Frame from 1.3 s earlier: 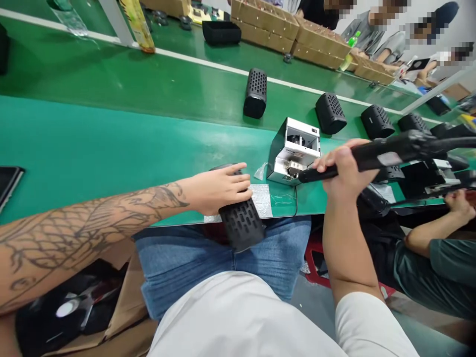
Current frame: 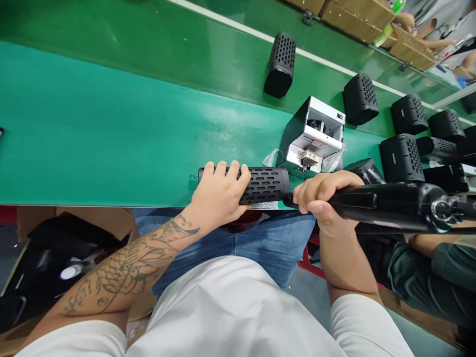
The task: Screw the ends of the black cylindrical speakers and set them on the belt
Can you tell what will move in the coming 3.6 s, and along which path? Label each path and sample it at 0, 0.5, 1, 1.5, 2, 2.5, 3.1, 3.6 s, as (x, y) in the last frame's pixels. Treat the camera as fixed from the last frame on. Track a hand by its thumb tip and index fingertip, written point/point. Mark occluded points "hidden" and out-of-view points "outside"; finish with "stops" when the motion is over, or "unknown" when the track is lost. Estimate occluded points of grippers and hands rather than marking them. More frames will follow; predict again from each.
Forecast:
black electric screwdriver: (376, 203) (405, 156) (401, 159) (341, 205) (315, 201) (366, 176) (409, 154) (268, 213)
left hand: (244, 201)/(244, 171) (244, 199)/(244, 170) (245, 201)/(244, 169) (247, 201)/(246, 168) (251, 200)/(247, 167) (246, 201)/(246, 167) (227, 205)/(215, 163) (230, 206)/(217, 164)
right hand: (302, 203)/(319, 206) (355, 146)/(360, 152) (365, 144)/(370, 151) (267, 213)/(285, 204) (242, 214)/(263, 210) unknown

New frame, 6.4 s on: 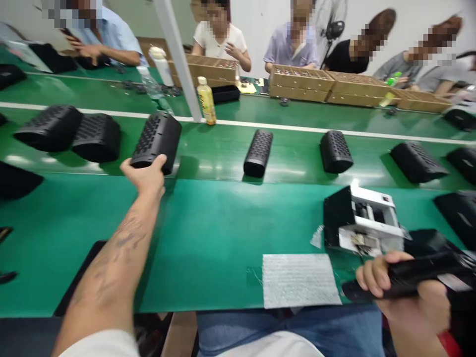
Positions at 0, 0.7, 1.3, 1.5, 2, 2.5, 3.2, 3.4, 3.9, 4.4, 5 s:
black electric screwdriver: (409, 278) (462, 261) outside outside outside outside hidden outside outside outside (469, 262)
black perforated cylindrical speaker: (156, 143) (305, 283) (303, 281) (304, 281) (305, 282) (306, 282) (307, 281) stops
left hand: (164, 153)/(134, 156) (278, 305)/(275, 261) (284, 312)/(269, 256) (283, 312)/(270, 257) (288, 318)/(271, 257) (285, 311)/(272, 259) (286, 311)/(272, 255) (288, 311)/(274, 254) (288, 312)/(275, 256) (286, 311)/(274, 255) (285, 309)/(275, 258)
right hand: (436, 288)/(389, 270) (463, 261)/(420, 240) unknown

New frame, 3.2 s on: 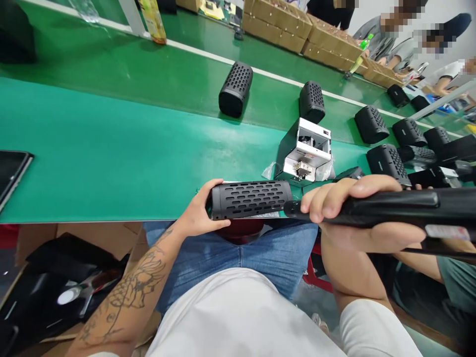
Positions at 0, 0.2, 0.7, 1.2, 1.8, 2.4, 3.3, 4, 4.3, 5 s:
black electric screwdriver: (390, 208) (351, 219) (323, 210) (315, 211) (356, 153) (279, 223) hidden (354, 151) (406, 172) (366, 198)
black perforated cylindrical speaker: (250, 199) (251, 199) (251, 200) (250, 200) (252, 199) (246, 200) (234, 199) (243, 204) (249, 208) (247, 193)
left hand: (229, 221)/(222, 181) (231, 221)/(223, 180) (231, 221)/(224, 181) (230, 222)/(223, 180) (229, 221)/(223, 182) (233, 222)/(227, 179) (234, 222)/(227, 182) (227, 198)/(248, 187) (244, 207)/(262, 210) (247, 208)/(250, 176)
right hand: (412, 236)/(357, 193) (351, 257)/(307, 207) (287, 245)/(279, 212) (272, 246)/(272, 220) (339, 140)/(337, 150) (245, 250)/(232, 219) unknown

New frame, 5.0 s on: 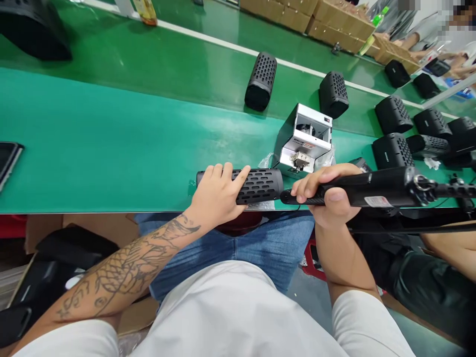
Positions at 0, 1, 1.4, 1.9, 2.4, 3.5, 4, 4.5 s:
black electric screwdriver: (361, 189) (391, 151) (355, 137) (324, 190) (299, 185) (360, 141) (243, 196) (223, 189)
black perforated cylindrical speaker: (242, 185) (242, 185) (241, 186) (243, 188) (243, 187) (241, 187) (235, 189) (229, 189)
left hand: (242, 201)/(245, 168) (242, 202)/(245, 168) (231, 205)/(234, 166) (232, 205)/(233, 168) (233, 204)/(234, 168) (227, 211)/(208, 164) (229, 210)/(210, 161) (229, 210)/(211, 161)
right hand: (326, 191)/(318, 186) (352, 137)/(349, 141) (330, 124)/(335, 137) (276, 197)/(278, 193) (245, 196)/(257, 195) (339, 124)/(341, 135) (190, 213)/(204, 195) (168, 209)/(193, 196)

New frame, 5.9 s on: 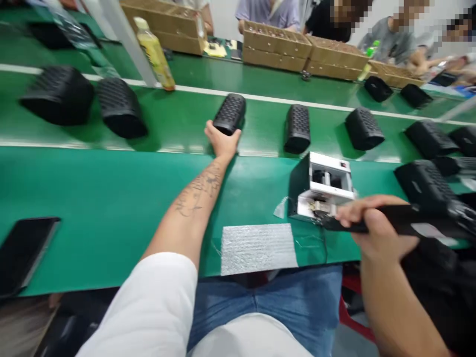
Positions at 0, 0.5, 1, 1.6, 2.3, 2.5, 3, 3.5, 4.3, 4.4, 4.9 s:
black electric screwdriver: (394, 220) hidden hidden outside (449, 355) outside outside (434, 250) outside outside outside
black perforated cylindrical speaker: (230, 114) (243, 122) stops
black perforated cylindrical speaker: (122, 107) (122, 107) (158, 132) (265, 252) (266, 255) (267, 256) (266, 253) (265, 254) stops
left hand: (238, 132)/(213, 120) (150, 123)/(96, 115) (161, 166)/(125, 147) (233, 275)/(238, 230) (234, 277)/(240, 234) (234, 278)/(240, 233) (235, 280)/(234, 237) (238, 279)/(235, 233) (242, 279)/(239, 233) stops

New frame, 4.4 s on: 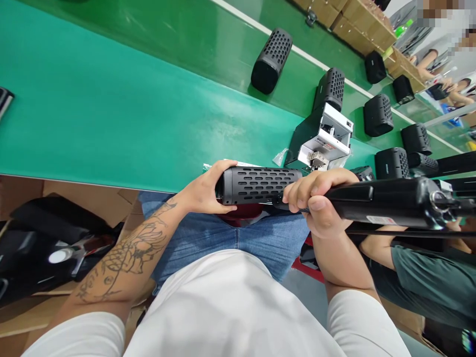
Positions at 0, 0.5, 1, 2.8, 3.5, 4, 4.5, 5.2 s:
black electric screwdriver: (368, 201) (353, 204) (393, 145) (339, 207) (381, 149) outside (403, 201) (382, 200)
black perforated cylindrical speaker: (259, 185) (260, 186) (260, 185) (238, 187) (246, 187) (261, 179) stops
left hand: (233, 207)/(237, 165) (232, 204)/(236, 164) (230, 204)/(234, 164) (233, 205)/(227, 171) (233, 175)/(264, 176) (246, 193)/(252, 166) stops
right hand: (306, 196)/(315, 202) (287, 211)/(298, 207) (379, 123)/(375, 137) (275, 275)/(274, 210) (365, 131)/(360, 142) (446, 220)/(446, 212) (355, 192)/(352, 197) (339, 200)/(344, 203)

